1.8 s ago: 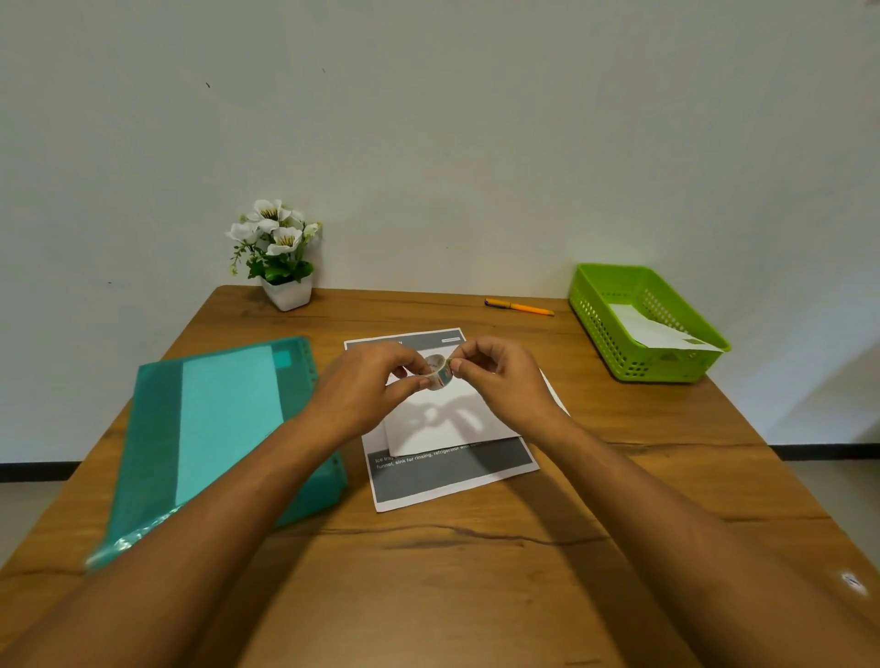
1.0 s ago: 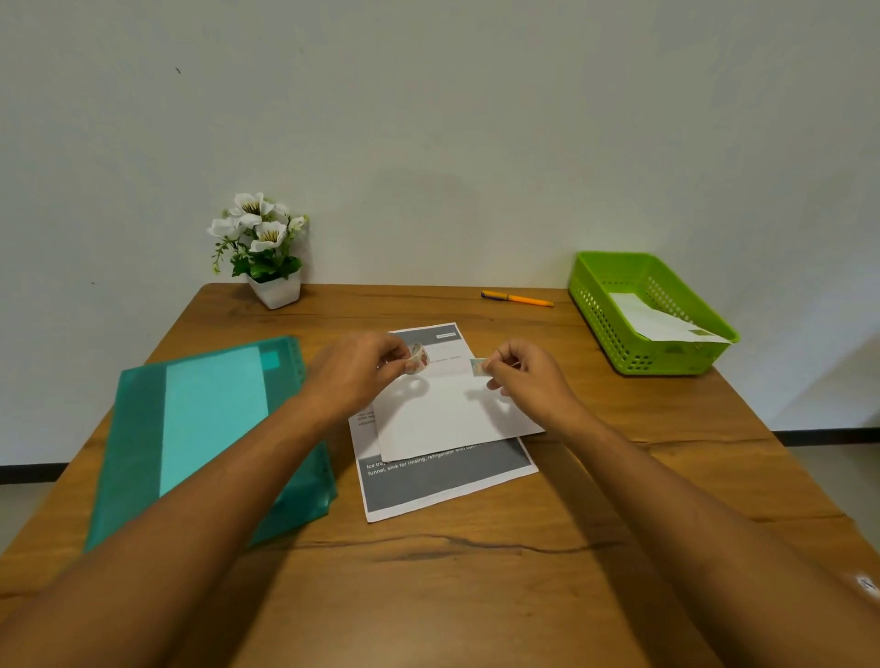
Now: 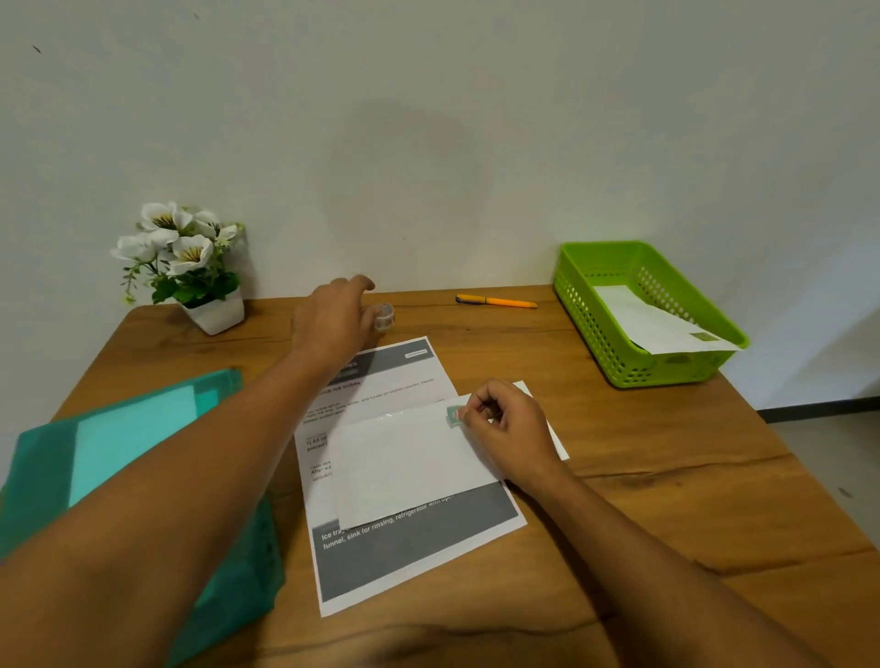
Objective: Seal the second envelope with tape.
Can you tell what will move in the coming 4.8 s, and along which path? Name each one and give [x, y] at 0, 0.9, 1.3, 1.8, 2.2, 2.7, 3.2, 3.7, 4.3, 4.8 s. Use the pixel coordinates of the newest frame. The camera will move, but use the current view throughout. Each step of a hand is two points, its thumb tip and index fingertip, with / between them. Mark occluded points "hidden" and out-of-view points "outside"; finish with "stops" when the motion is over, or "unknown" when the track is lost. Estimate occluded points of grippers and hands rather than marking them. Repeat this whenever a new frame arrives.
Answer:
stamp-like piece of tape: [455, 415] [516, 397] [509, 396] stops
left hand: [378, 303]/[368, 282] [498, 423]/[486, 389] [493, 422]/[498, 380] [491, 421]/[495, 391] [495, 422]/[488, 388] [495, 423]/[488, 386] [492, 422]/[493, 392] [493, 423]/[479, 388] [492, 425]/[493, 393] [420, 434]/[395, 373]
right hand: [465, 410]/[470, 414] [515, 388]/[527, 393] [503, 392]/[516, 390] [504, 393]/[524, 388] [516, 374]/[535, 389] [504, 405]/[524, 399] [517, 389]/[531, 395] [500, 382]/[525, 391] [514, 377]/[532, 387] [499, 445]/[531, 385]

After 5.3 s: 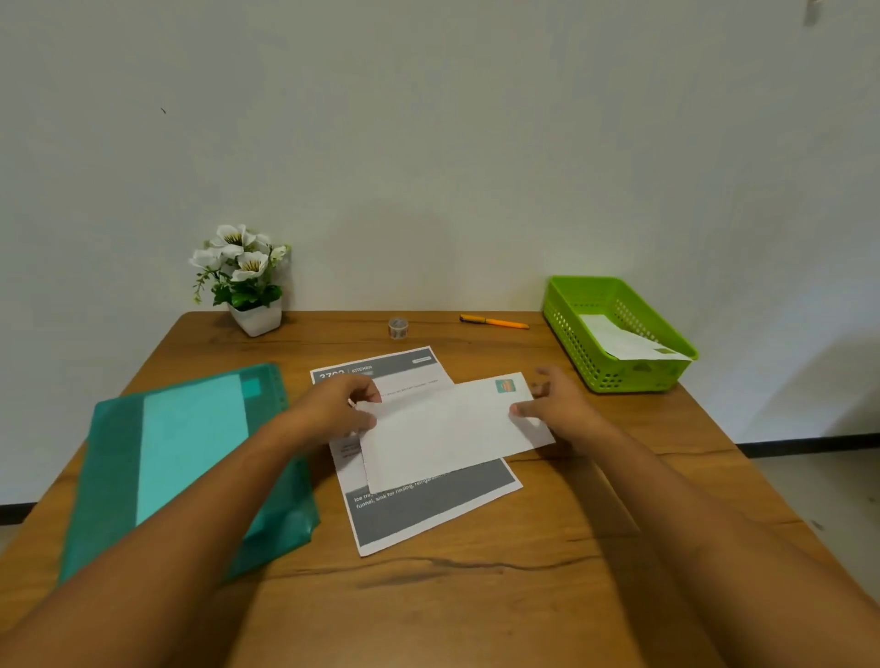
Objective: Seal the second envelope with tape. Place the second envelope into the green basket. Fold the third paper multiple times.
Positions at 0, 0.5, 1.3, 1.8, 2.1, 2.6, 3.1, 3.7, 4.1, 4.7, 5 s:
stamp-like piece of tape: [505, 386] [533, 366] [717, 315] [679, 351] [672, 350] stops
white envelope: [452, 430] [459, 384] [642, 275] [635, 339] stops
printed paper sheet with grey bands: [404, 445] [404, 445] [404, 445] [404, 445] [404, 445] [404, 445] [433, 460] [434, 461] [434, 462] [421, 473] [424, 462]
left hand: [374, 420]/[381, 405] [370, 401]/[380, 389] [561, 230]/[546, 200] [614, 377]/[615, 345] [610, 379]/[613, 344] [427, 385]/[422, 356] [405, 417]/[399, 380] [409, 419]/[398, 377] [412, 417]/[411, 356] [421, 390]/[414, 372] [420, 398]/[419, 368]
right hand: [509, 410]/[534, 372] [535, 392]/[535, 375] [699, 350]/[698, 357] [657, 353]/[657, 359] [652, 346]/[649, 365] [499, 359]/[514, 382] [407, 415]/[409, 382] [472, 392]/[485, 360] [459, 415]/[457, 359] [434, 409]/[437, 361] [434, 398]/[434, 376]

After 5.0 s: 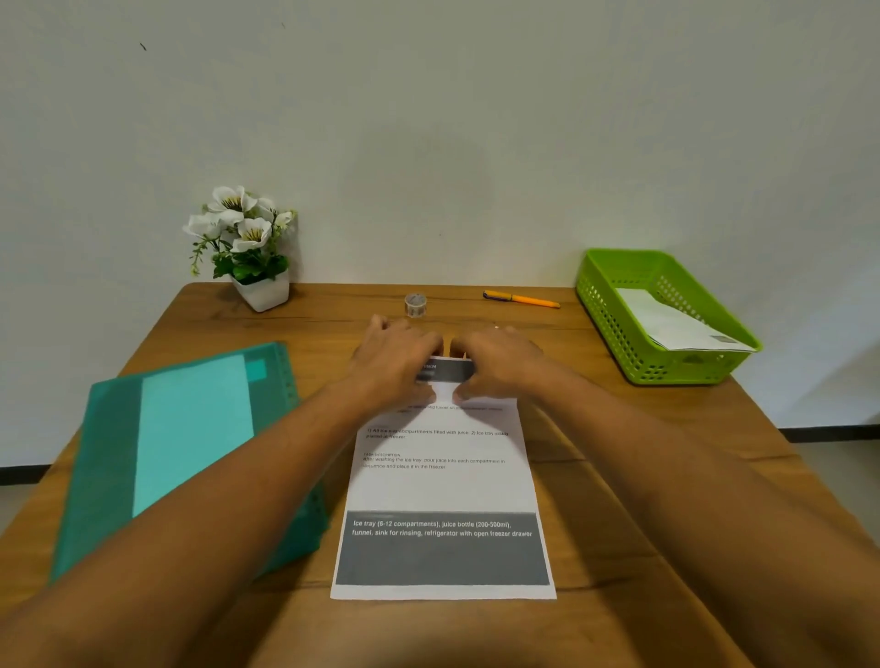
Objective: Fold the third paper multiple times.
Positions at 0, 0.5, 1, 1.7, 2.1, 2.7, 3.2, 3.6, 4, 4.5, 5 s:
printed paper sheet with grey bands: [443, 459] [444, 463] [447, 464] [448, 448] [460, 449] [461, 448] [462, 449] [463, 444] [464, 443] [462, 425] [463, 423]
left hand: [440, 388]/[439, 355] [411, 392]/[411, 368] [430, 402]/[432, 376] [436, 405]/[436, 372] [418, 397]/[389, 356] [423, 399]/[401, 358] [436, 415]/[414, 377] [449, 407]/[442, 357] [423, 409]/[413, 353] [407, 366]/[415, 354] [423, 403]/[425, 388]
right hand: [455, 389]/[455, 363] [496, 392]/[496, 380] [484, 398]/[483, 377] [452, 399]/[447, 371] [487, 399]/[508, 364] [495, 397]/[509, 358] [478, 404]/[506, 356] [466, 414]/[467, 342] [495, 412]/[500, 348] [518, 366]/[504, 363] [512, 401]/[503, 395]

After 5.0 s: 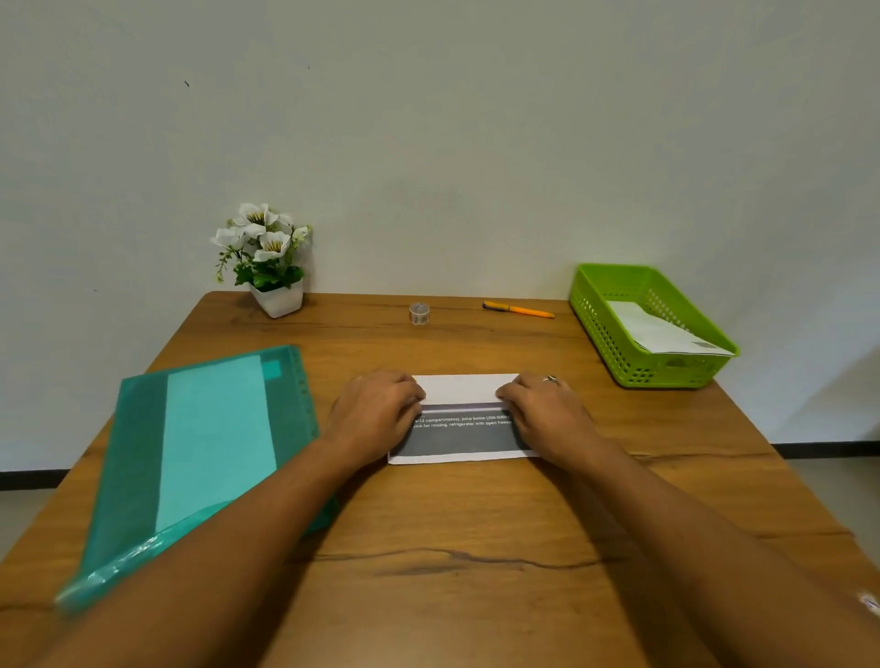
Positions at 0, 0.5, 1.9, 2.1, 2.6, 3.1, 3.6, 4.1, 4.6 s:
printed paper sheet with grey bands: [462, 417] [456, 419] [459, 420] [461, 419] [460, 408] [472, 441] [468, 440] [458, 413] [462, 413]
left hand: [426, 399]/[427, 386] [446, 394]/[443, 365] [447, 410]/[443, 364] [434, 409]/[427, 362] [406, 365]/[411, 356] [435, 423]/[424, 373] [433, 428]/[431, 393] [433, 392]/[441, 380] [459, 414]/[446, 392]
right hand: [508, 399]/[500, 395] [457, 394]/[455, 376] [452, 408]/[453, 357] [471, 413]/[476, 362] [509, 373]/[503, 356] [486, 419]/[493, 372] [483, 429]/[477, 364] [484, 391]/[477, 381] [458, 432]/[471, 387]

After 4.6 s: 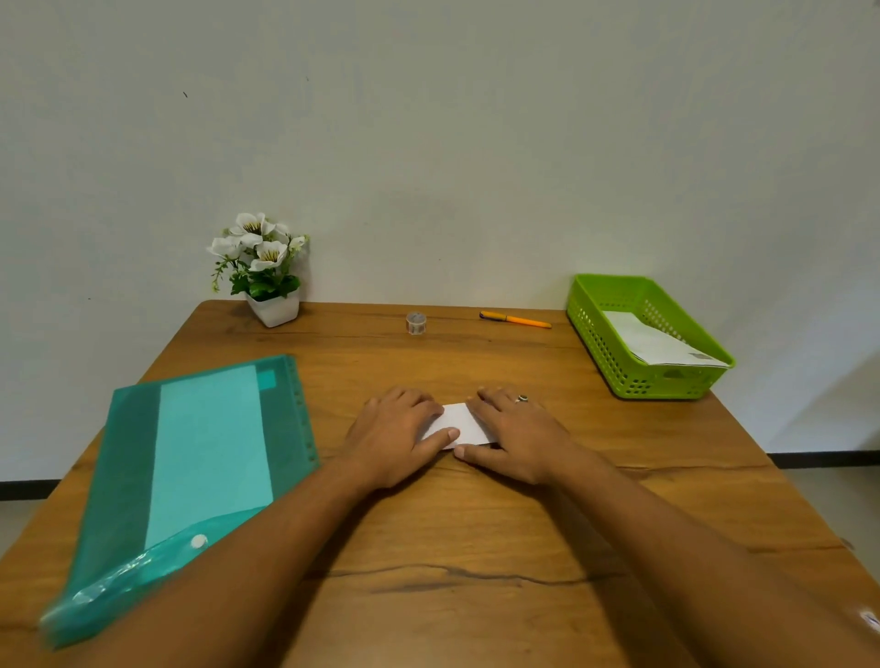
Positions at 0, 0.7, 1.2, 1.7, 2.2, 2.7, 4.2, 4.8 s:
printed paper sheet with grey bands: [459, 424] [446, 418] [453, 417] [452, 416] [468, 412] [453, 415] [458, 445] [443, 413]
left hand: [456, 426]/[443, 403] [431, 418]/[420, 378] [428, 417]/[424, 378] [430, 417]/[423, 378] [465, 423]/[463, 388] [423, 423]/[413, 383] [420, 448]/[413, 433] [427, 356]/[430, 355]
right hand: [455, 445]/[469, 398] [455, 416]/[469, 381] [477, 413]/[490, 378] [451, 428]/[459, 388] [481, 416]/[490, 381] [437, 430]/[443, 393] [475, 440]/[502, 403] [436, 366]/[429, 375]

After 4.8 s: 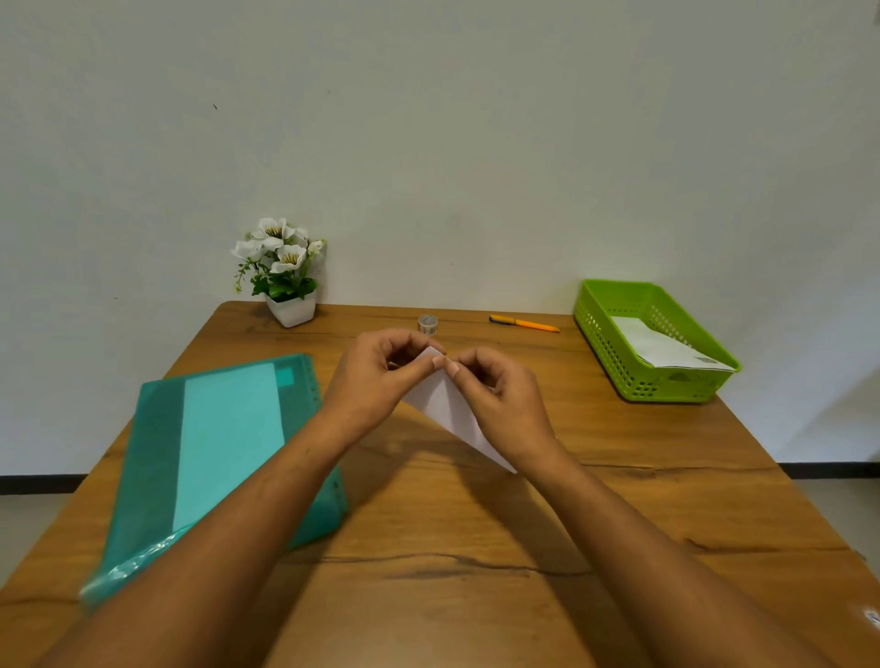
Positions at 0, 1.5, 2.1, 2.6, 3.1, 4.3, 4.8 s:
printed paper sheet with grey bands: [455, 408] [455, 358] [435, 382] [454, 386] [456, 388] [452, 391] [468, 423]
left hand: [441, 353]/[444, 352] [395, 328]/[387, 298] [451, 331]/[445, 317] [439, 313]/[438, 306] [444, 308]/[451, 304] [377, 349]/[380, 350] [432, 429]/[431, 396]
right hand: [449, 363]/[442, 371] [509, 323]/[514, 337] [489, 324]/[483, 328] [467, 322]/[461, 329] [445, 317]/[436, 338] [525, 368]/[522, 376] [519, 394]/[521, 380]

